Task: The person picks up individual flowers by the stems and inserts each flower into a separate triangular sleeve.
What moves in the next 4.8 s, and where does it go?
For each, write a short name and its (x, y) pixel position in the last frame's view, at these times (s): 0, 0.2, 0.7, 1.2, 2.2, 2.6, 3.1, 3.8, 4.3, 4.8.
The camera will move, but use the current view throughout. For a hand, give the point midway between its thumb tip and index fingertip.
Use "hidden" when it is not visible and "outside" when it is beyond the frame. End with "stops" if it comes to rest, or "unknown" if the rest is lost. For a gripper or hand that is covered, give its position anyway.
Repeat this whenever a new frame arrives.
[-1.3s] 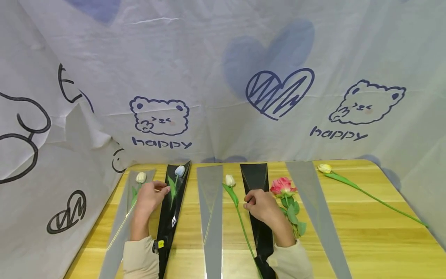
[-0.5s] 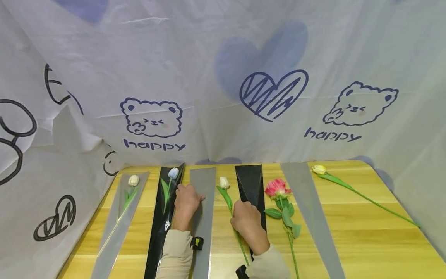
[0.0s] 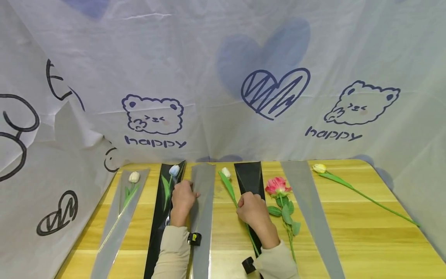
white tulip: (235, 199) (235, 197) (245, 177) (251, 167) (330, 148) (329, 149) (290, 151) (257, 162) (255, 166) (255, 166)
translucent grey flower sleeve: (203, 213) (200, 213) (205, 205) (209, 206) (210, 202) (210, 203) (212, 204) (213, 205) (216, 203) (217, 203)
left hand: (197, 187) (194, 185) (204, 176) (207, 169) (219, 182) (222, 183) (228, 182) (231, 179) (233, 182) (234, 182)
right hand: (240, 206) (240, 204) (246, 189) (250, 179) (303, 157) (300, 157) (269, 160) (245, 172) stops

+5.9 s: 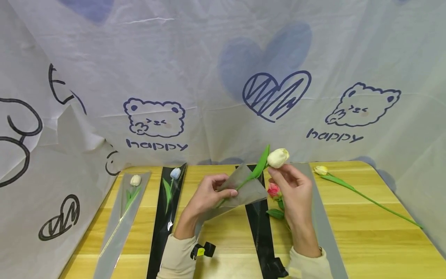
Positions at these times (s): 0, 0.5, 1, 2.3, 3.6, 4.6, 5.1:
white tulip: (252, 176) (254, 178) (246, 183) (249, 182) (240, 166) (238, 169) (227, 166)
translucent grey flower sleeve: (220, 207) (230, 209) (224, 214) (231, 214) hidden (225, 202) (229, 208)
left hand: (235, 188) (238, 186) (237, 185) (233, 194) (222, 178) (223, 174) (225, 174)
right hand: (267, 166) (260, 170) (254, 172) (260, 171) (249, 171) (249, 168) (253, 165)

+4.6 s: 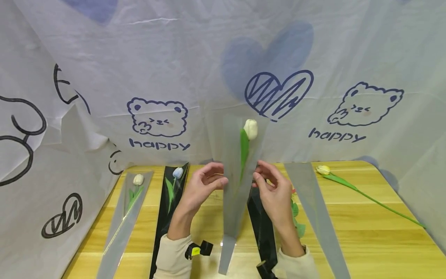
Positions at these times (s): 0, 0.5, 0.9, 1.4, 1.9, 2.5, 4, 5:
white tulip: (242, 167) (234, 165) (218, 187) (215, 193) (216, 190) stops
translucent grey flower sleeve: (236, 194) (229, 198) (216, 214) (214, 215) (208, 203) stops
pink rose: (295, 211) (295, 211) (295, 211) (295, 211) (295, 211) (300, 212) (323, 183) (386, 170)
black flower sleeve: (260, 219) (260, 219) (260, 219) (260, 219) (260, 219) (247, 215) (233, 208) (225, 214)
left hand: (226, 173) (228, 174) (215, 186) (208, 192) (237, 184) (242, 189) (234, 177) (240, 187)
right hand: (251, 167) (256, 164) (287, 163) (296, 177) (294, 187) (284, 200) (305, 168) (371, 166)

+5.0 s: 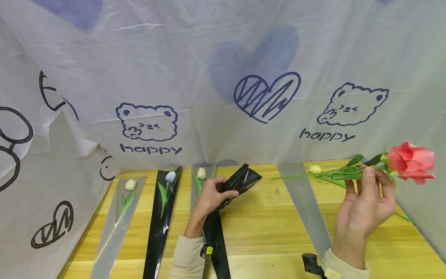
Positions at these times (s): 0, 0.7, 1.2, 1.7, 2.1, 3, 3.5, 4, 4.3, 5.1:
pink rose: (350, 172) (322, 170) (299, 170) (281, 174) (268, 180) (261, 186) (265, 182) (264, 185) (265, 186) (257, 174)
black flower sleeve: (215, 217) (214, 217) (215, 218) (221, 218) (223, 218) (225, 215) (229, 219) (227, 216) (228, 217) (237, 211)
left hand: (232, 190) (236, 192) (240, 192) (245, 194) (248, 188) (248, 185) (250, 194) (249, 195) (249, 195) (248, 187)
right hand: (357, 165) (329, 161) (307, 160) (291, 161) (280, 165) (271, 174) (273, 171) (274, 176) (275, 177) (272, 169)

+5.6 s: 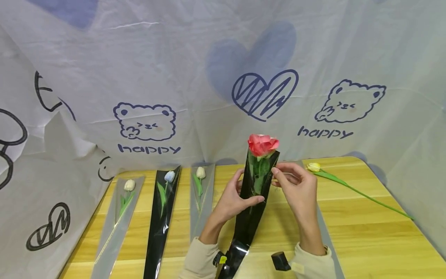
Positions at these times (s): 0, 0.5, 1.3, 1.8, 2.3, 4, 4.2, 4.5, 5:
pink rose: (260, 174) (260, 175) (258, 180) (249, 185) (237, 180) (243, 196) (243, 196) (237, 191) (237, 191)
black flower sleeve: (249, 213) (246, 212) (244, 190) (241, 193) (231, 185) (245, 218) (247, 219) (239, 217) (239, 217)
translucent grey flower sleeve: (323, 229) (323, 229) (323, 229) (323, 229) (323, 229) (323, 229) (323, 229) (323, 229) (314, 216)
left hand: (255, 180) (254, 179) (249, 181) (249, 180) (241, 175) (229, 186) (230, 181) (279, 191) (293, 192)
right hand: (270, 167) (275, 163) (282, 164) (271, 170) (277, 160) (300, 166) (316, 165) (348, 169) (347, 178)

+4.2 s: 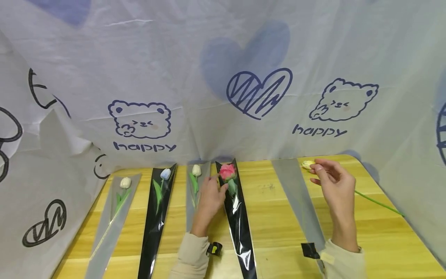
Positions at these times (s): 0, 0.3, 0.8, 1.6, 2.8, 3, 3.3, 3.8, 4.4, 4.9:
pink rose: (233, 192) (227, 172) stops
yellow tulip: (358, 192) (358, 192) (358, 192) hidden (278, 144) (271, 142) (275, 142) (293, 143) (303, 141) hidden
translucent grey flower sleeve: (305, 211) (305, 211) (300, 211) (254, 213) (229, 192) (227, 187) (228, 187) (238, 194) (240, 199) (234, 199)
left hand: (225, 179) (274, 189) (287, 190) (269, 186) (250, 172) (247, 174) (245, 171) (243, 175) (242, 179) (243, 182)
right hand: (309, 163) (341, 167) (340, 177) unknown

